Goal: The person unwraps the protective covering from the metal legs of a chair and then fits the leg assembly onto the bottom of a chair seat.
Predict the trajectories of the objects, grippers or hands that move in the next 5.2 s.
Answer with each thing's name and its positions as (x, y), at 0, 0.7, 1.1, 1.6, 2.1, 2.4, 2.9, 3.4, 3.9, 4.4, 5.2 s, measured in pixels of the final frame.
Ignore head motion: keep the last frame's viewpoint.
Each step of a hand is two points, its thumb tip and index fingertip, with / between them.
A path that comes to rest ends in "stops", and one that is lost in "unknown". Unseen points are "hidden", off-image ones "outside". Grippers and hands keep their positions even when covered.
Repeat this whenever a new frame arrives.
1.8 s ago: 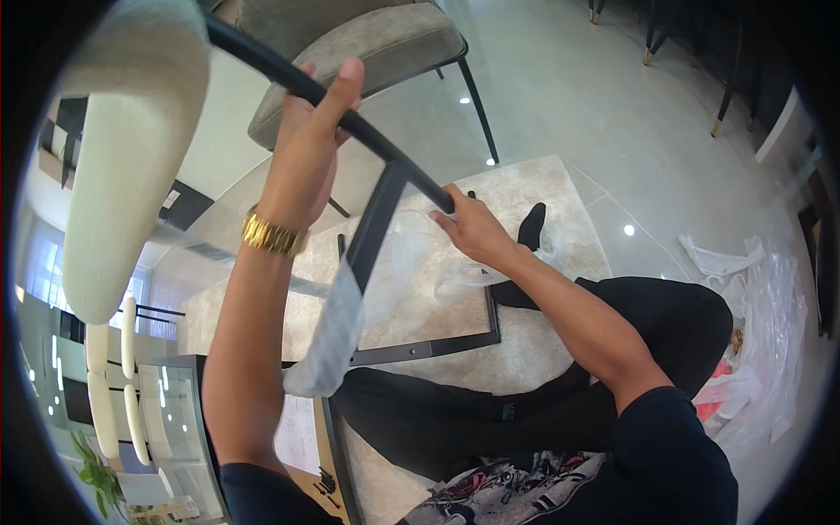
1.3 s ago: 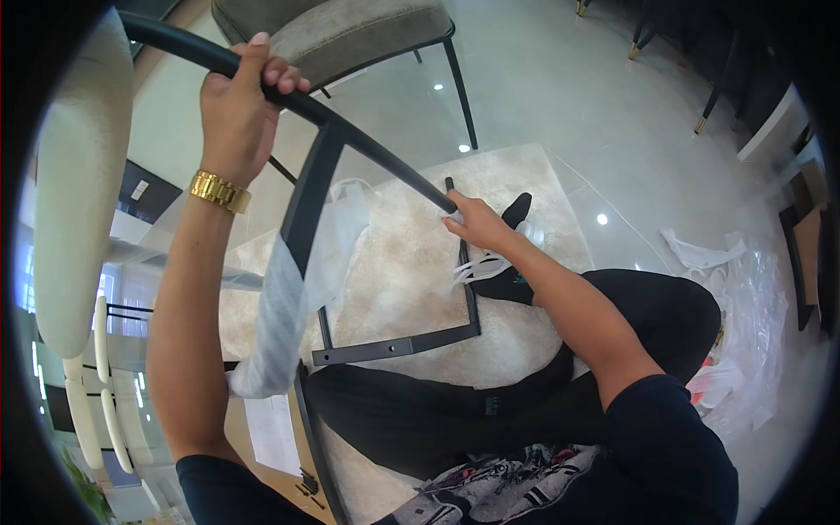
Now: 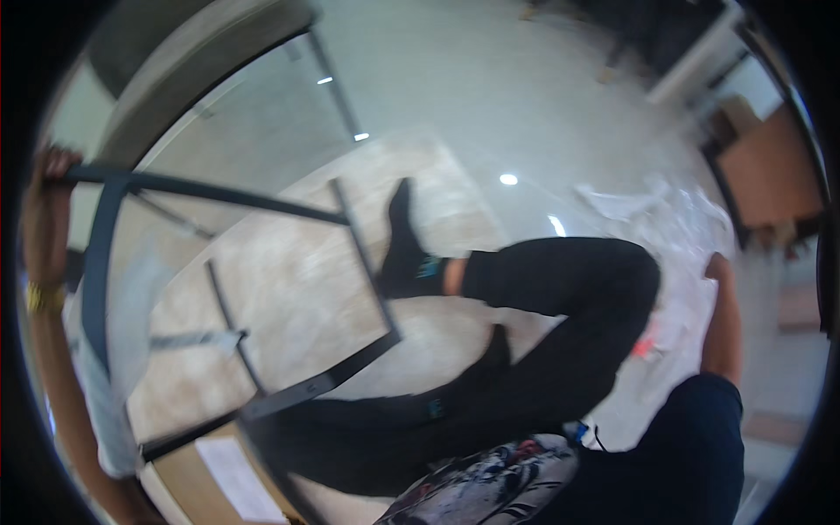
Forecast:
black metal chair frame with cream backrest: (115, 184) (124, 156) (123, 157) (137, 153) (222, 115) (299, 114) (247, 46) (206, 64) (200, 115) (203, 108) (219, 103)
white protective wrap strip: (197, 340) (197, 340) (197, 340) (197, 340) (197, 340) (197, 340) (197, 340) (197, 340) (104, 300) (51, 370) hidden
right hand: (690, 270)/(697, 259) (363, 220)/(354, 213) (356, 224)/(345, 234) (354, 221)/(347, 229) (269, 123)/(269, 92) (281, 264)/(264, 190) (282, 257)/(279, 231) (302, 244)/(292, 232) (295, 253)/(300, 236) (304, 278)/(306, 244) (300, 259)/(310, 247)

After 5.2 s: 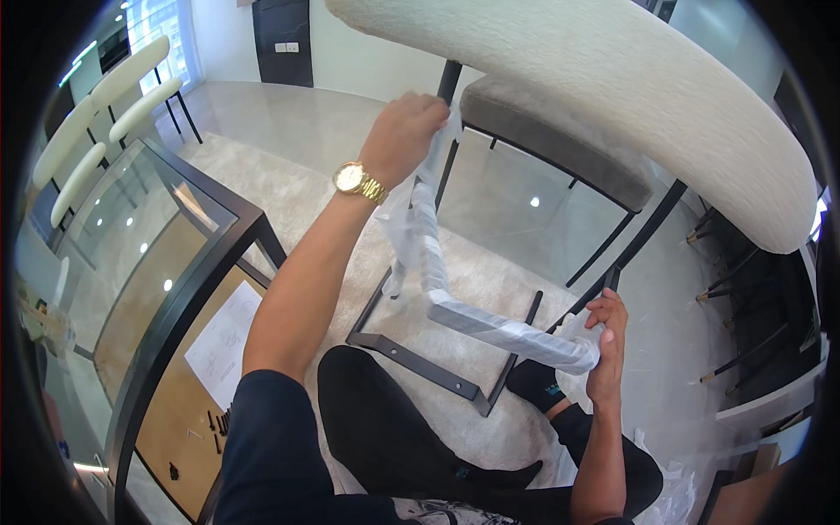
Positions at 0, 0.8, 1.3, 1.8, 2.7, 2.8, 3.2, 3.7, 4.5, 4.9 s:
black metal chair frame with cream backrest: (640, 239) (653, 236) (656, 239) (651, 239) (657, 244) (646, 246) (644, 249) (640, 232) (639, 222) (642, 236)
white protective wrap strip: (433, 151) (446, 156) (530, 136) (462, 117) (521, 156) (481, 168) (451, 167) (467, 169) (529, 235) (510, 228)
left hand: (440, 120)/(441, 113) (430, 124)/(416, 120) (465, 146)/(459, 123) (407, 139)/(399, 147) (458, 143)/(456, 131) (401, 112)/(409, 76) (413, 154)/(421, 153) (436, 214)/(410, 157) (437, 193)/(419, 152) (475, 184)/(463, 146)
right hand: (613, 330)/(590, 326) (512, 351)/(540, 325) (515, 350)/(543, 337) (510, 361)/(538, 348) (514, 365)/(540, 350) (509, 365)/(536, 348) (507, 372)/(535, 354) (503, 183)/(533, 157) (589, 218)/(576, 222) (488, 335)/(548, 211)

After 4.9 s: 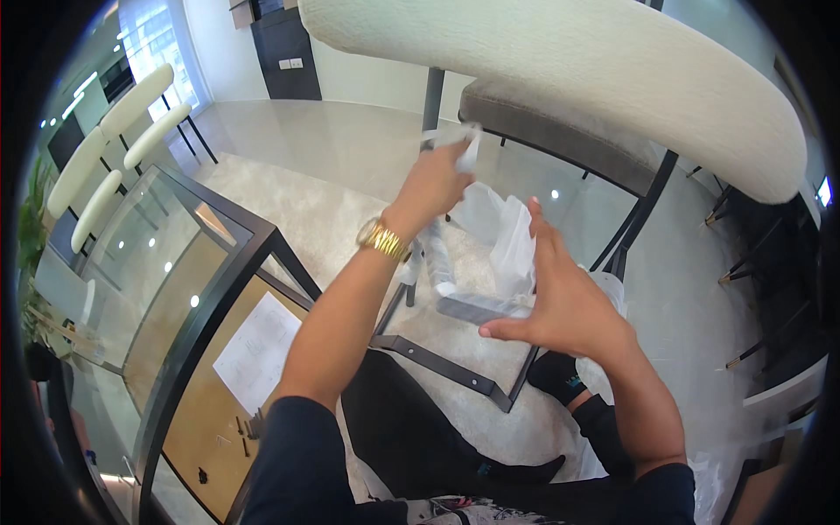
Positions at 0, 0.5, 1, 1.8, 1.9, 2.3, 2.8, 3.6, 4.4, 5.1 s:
black metal chair frame with cream backrest: (639, 220) (610, 254) (595, 261) (597, 275) (595, 273) (618, 263) (629, 269) (632, 271) (623, 264) (630, 269)
white protective wrap strip: (496, 223) (485, 245) (403, 235) (417, 238) (417, 240) (423, 233) (458, 249) (446, 247) (434, 259) (442, 241)
left hand: (477, 183)/(463, 147) (408, 186)/(413, 191) (374, 244)/(378, 235) (410, 264)/(407, 269) (410, 267)/(410, 272) (428, 262)/(412, 233) (414, 205)/(416, 215) (414, 212)/(413, 207) (419, 202)/(415, 200) (430, 202)/(421, 199)
right hand: (492, 328)/(544, 204) (484, 365)/(540, 221) (487, 361)/(540, 221) (482, 376)/(505, 285) (483, 371)/(506, 293) (485, 365)/(507, 303) (448, 360)/(448, 355) (424, 270)/(422, 269) (390, 328)/(391, 324) (398, 285)/(409, 282)

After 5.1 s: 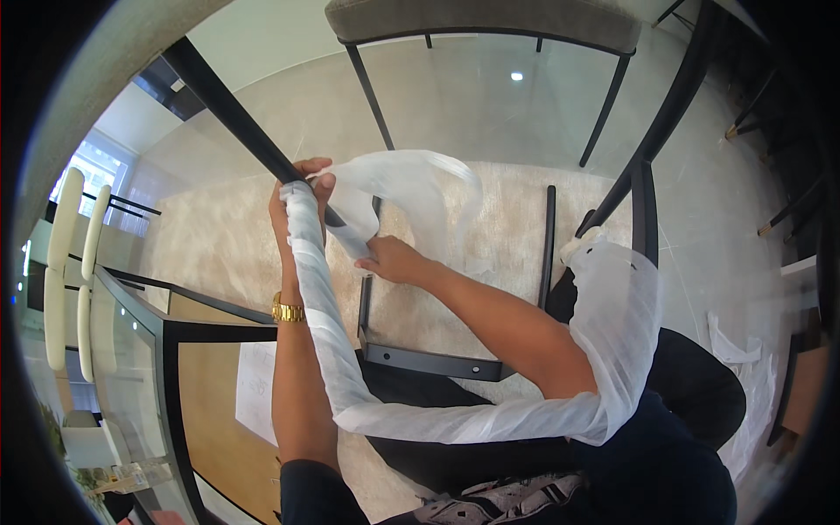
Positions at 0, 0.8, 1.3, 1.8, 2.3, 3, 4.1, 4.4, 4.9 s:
black metal chair frame with cream backrest: (643, 160) (637, 177) (653, 179) (648, 158) (640, 144) (662, 172) (577, 133) (590, 134) (555, 117)
white protective wrap strip: (387, 190) (399, 223) (390, 207) (374, 205) (388, 217) (501, 257) (764, 368) (773, 372) (773, 372)
left hand: (329, 168)/(320, 168) (312, 180)/(308, 187) (326, 150)/(311, 168) (324, 141)/(309, 159) (317, 134)/(311, 153) (338, 111)/(329, 131) (308, 143)/(309, 147) (298, 149)/(300, 168) (293, 152)/(297, 165)
right hand: (357, 265)/(370, 252) (363, 278)/(374, 263) (384, 277)/(383, 261) (383, 298)/(396, 301) (368, 294)/(373, 260) (497, 302)/(499, 291) (762, 365)/(768, 361) (556, 286)/(557, 280) (653, 282)/(650, 281)

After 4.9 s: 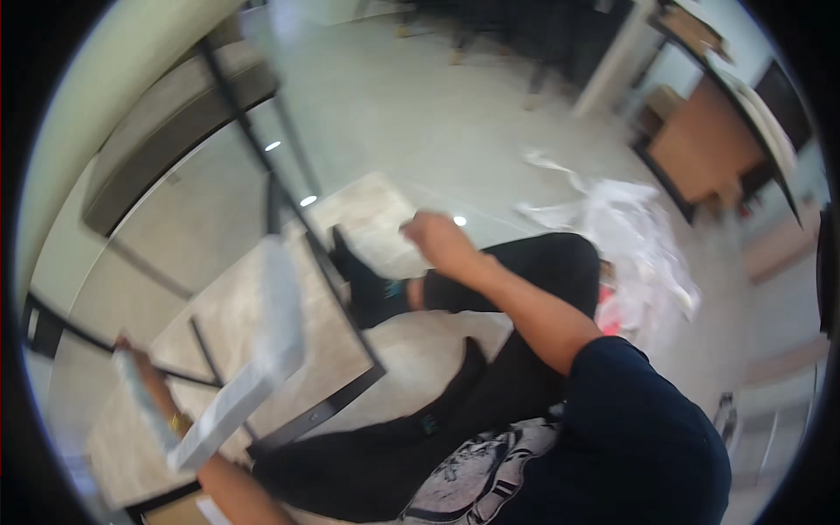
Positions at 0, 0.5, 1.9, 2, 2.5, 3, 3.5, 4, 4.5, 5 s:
black metal chair frame with cream backrest: (272, 177) (288, 166) (218, 223) (214, 225) (158, 243) (192, 251) (196, 237) (229, 232) (213, 218) (213, 217)
long white protective wrap strip: (249, 387) (249, 387) (290, 345) (275, 327) (240, 382) (303, 310) (242, 409) (213, 393) (231, 436) (146, 429)
left hand: (121, 341)/(130, 349) (124, 323)/(128, 332) (230, 408)/(213, 420) (215, 404)/(206, 410) (205, 442)/(207, 409) (237, 430)/(219, 406) (260, 490)/(246, 501) (220, 447)/(216, 432) (246, 501)/(253, 488) (156, 399)/(134, 372)
right hand: (417, 238)/(417, 238) (609, 207)/(610, 185) (381, 411)/(352, 400) (370, 384)/(341, 367) (273, 393)/(233, 350) (343, 364)/(312, 336) (297, 396)/(209, 315) (321, 400)/(243, 355) (271, 363)/(213, 313) (281, 349)/(231, 316)

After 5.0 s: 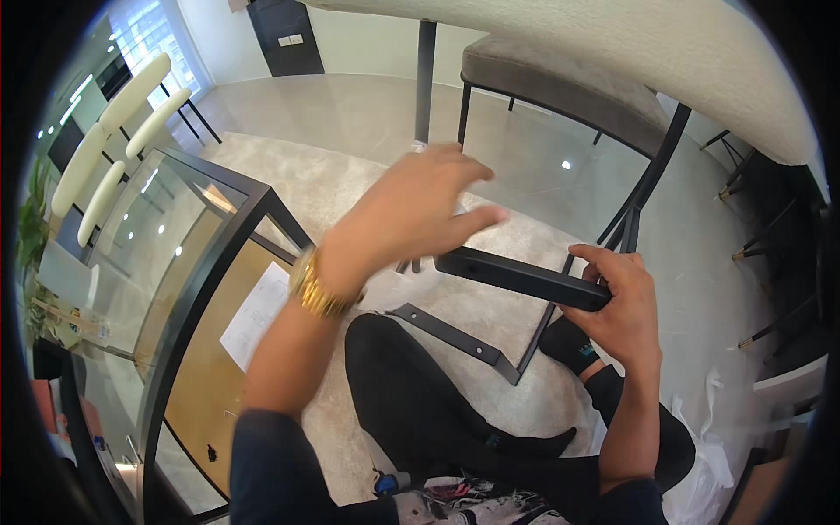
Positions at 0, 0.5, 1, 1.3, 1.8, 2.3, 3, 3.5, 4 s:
long white protective wrap strip: (427, 210) (391, 231) (376, 292) (403, 287) (419, 276) (389, 225) (445, 191) (404, 205) (439, 182)
left hand: (477, 215)/(473, 181) (332, 269)/(324, 160) (343, 335)/(323, 329) (389, 240)/(379, 211) (470, 185)/(465, 190) (348, 237)/(347, 220) (401, 219)/(395, 163) (371, 265)/(371, 263) (395, 184)/(415, 164)
right hand: (569, 302)/(577, 254) (573, 299)/(579, 255) (567, 310)/(573, 265) (576, 289)/(583, 248) (571, 301)/(575, 262) (565, 313)/(571, 277) (569, 308)/(574, 275) stops

